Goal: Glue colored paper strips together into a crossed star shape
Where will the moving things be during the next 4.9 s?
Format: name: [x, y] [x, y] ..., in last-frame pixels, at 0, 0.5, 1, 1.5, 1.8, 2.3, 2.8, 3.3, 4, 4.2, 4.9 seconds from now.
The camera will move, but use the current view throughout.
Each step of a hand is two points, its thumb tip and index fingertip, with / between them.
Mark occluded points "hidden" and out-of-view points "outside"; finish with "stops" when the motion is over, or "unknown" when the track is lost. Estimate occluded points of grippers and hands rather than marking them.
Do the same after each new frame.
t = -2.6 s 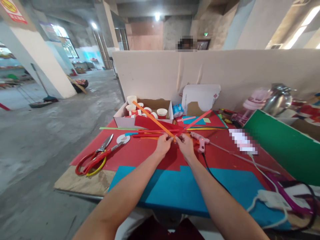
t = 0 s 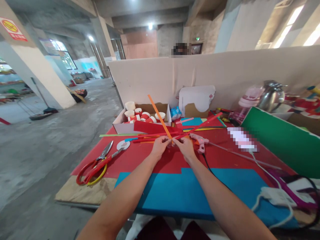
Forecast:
orange paper strip: [160, 117] [160, 117] [161, 118] [162, 116] [164, 116] [179, 110] [181, 114] [183, 111] [184, 115] [195, 118] [207, 132]
red paper strip: [199, 126] [198, 132] [200, 131] [194, 140] [146, 159] [144, 134] [146, 133] [146, 134] [146, 131] [156, 125] [160, 119]

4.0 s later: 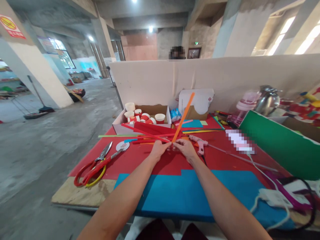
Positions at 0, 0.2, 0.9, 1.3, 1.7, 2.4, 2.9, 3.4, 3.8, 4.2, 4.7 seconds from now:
orange paper strip: [183, 117] [194, 120] [207, 134] [146, 163] [148, 133] [147, 133] [149, 132] [154, 134] [159, 126] [160, 120] [160, 120]
red paper strip: [146, 133] [156, 127] [160, 121] [161, 121] [183, 115] [187, 118] [188, 117] [189, 116] [197, 116] [202, 127] [198, 128]
left hand: [174, 142]/[172, 144] [174, 142]/[170, 144] [172, 144]/[170, 145] [173, 143]/[171, 145] [175, 143]/[174, 141] [172, 143]/[172, 143] [173, 142]/[170, 143] [146, 126]/[145, 127] [133, 122]/[133, 124] [174, 142]/[173, 143] [172, 141]/[170, 143]

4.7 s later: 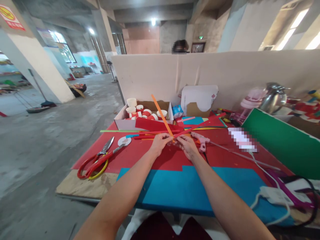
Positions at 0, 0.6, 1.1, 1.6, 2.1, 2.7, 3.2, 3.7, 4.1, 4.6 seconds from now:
orange paper strip: [162, 116] [165, 116] [166, 119] [180, 120] [191, 118] [194, 120] [198, 121] [199, 127] [202, 129] [173, 156]
red paper strip: [201, 125] [166, 161] [151, 157] [150, 137] [152, 128] [154, 122] [154, 121] [158, 118] [163, 115] [166, 114]

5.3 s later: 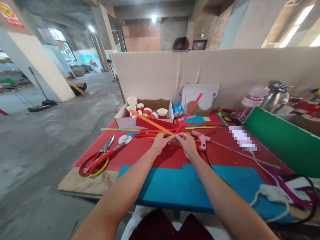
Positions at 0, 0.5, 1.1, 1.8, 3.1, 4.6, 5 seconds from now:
orange paper strip: [153, 123] [151, 124] [153, 122] [168, 114] [172, 113] [188, 113] [192, 112]
red paper strip: [189, 113] [193, 116] [192, 120] [198, 129] [150, 147] [153, 131] [158, 127]
left hand: [175, 136]/[174, 137] [174, 137]/[173, 138] [174, 137]/[173, 138] [176, 136]/[174, 138] [176, 138]/[174, 139] [171, 132]/[169, 134] [149, 120]/[146, 124]

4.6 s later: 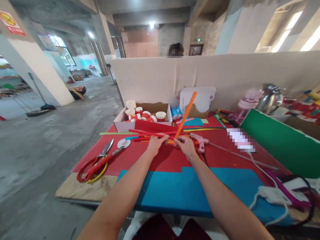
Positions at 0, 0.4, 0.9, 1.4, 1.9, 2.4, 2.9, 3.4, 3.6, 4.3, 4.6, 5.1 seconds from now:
orange paper strip: [186, 115] [189, 115] [197, 117] [183, 117] [179, 115] [183, 116] [190, 115] [205, 128] [203, 128] [201, 134] [196, 146] [148, 152]
red paper strip: [151, 134] [156, 130] [160, 120] [148, 134] [147, 136] [147, 136] [156, 129] [168, 116] [163, 116] [165, 117] stops
left hand: [169, 135]/[168, 137] [147, 124]/[145, 127] [161, 132]/[160, 132] [173, 139]/[170, 140] [172, 139]/[170, 141] [172, 138]/[170, 140] [153, 126]/[151, 128] [152, 127]/[151, 127] [172, 139]/[170, 138] [173, 139]/[171, 141] stops

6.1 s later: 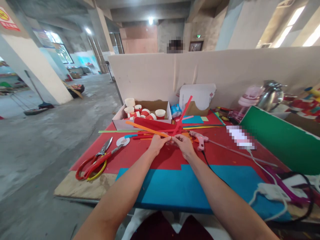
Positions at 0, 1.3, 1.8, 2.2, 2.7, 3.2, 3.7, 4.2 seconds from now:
orange paper strip: [147, 129] [164, 115] [165, 115] [165, 114] [172, 117] [176, 115] stops
red paper strip: [183, 115] [197, 131] [175, 150] [151, 155] [148, 140] [148, 139] stops

